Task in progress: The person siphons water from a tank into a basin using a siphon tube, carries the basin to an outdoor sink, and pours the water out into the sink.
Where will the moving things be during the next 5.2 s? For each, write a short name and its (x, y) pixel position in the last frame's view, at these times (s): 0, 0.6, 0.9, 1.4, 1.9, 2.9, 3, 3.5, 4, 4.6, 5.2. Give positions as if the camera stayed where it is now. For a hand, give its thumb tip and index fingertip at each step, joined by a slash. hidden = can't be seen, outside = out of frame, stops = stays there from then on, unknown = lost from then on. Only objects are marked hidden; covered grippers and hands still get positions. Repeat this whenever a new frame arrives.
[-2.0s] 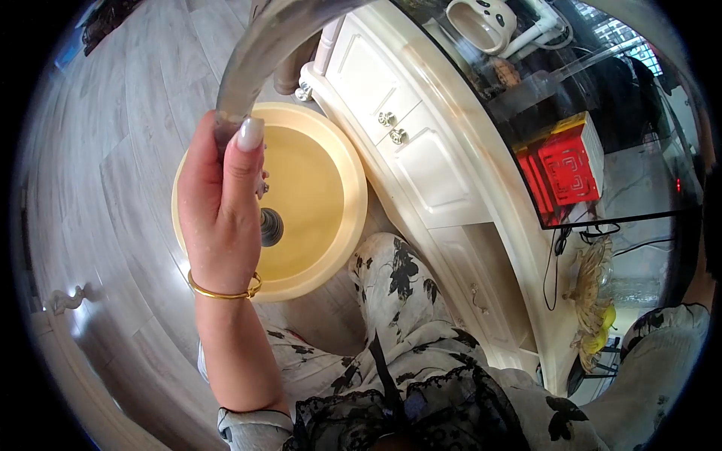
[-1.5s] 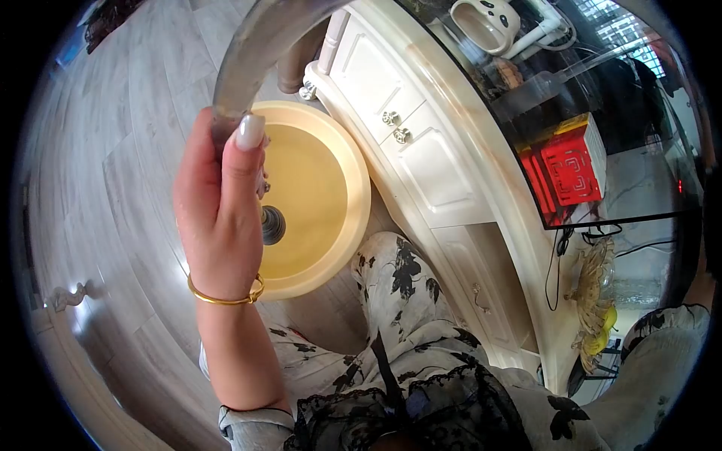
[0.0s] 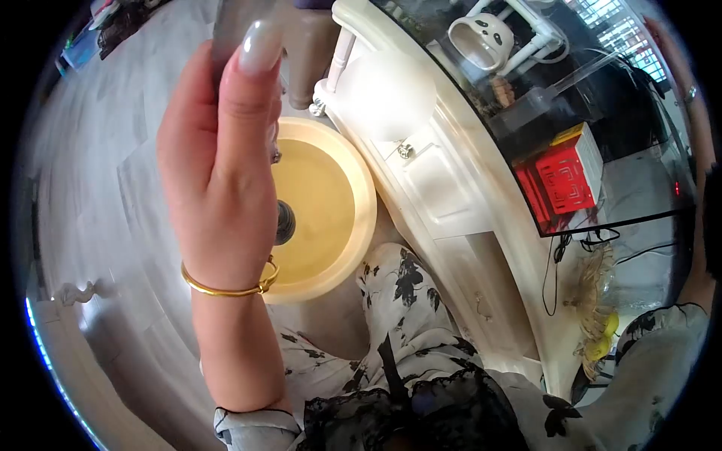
clear siphon tube with gray bulb: (243, 14) outside outside (578, 15) outside (217, 1) outside outside outside outside (209, 7)
left hand: (242, 46)/(276, 85) (214, 57)/(251, 74) (218, 61)/(251, 77) (234, 65)/(263, 84) (219, 62)/(252, 88) unknown

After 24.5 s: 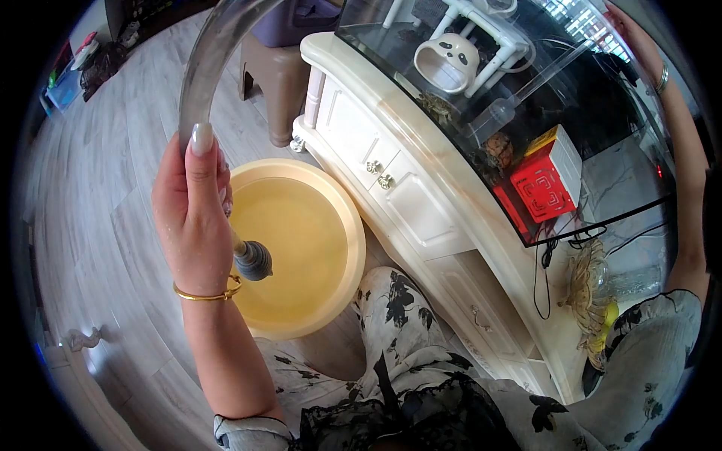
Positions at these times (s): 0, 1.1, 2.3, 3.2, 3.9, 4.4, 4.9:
clear siphon tube with gray bulb: (211, 51) (211, 52) (225, 44) stops

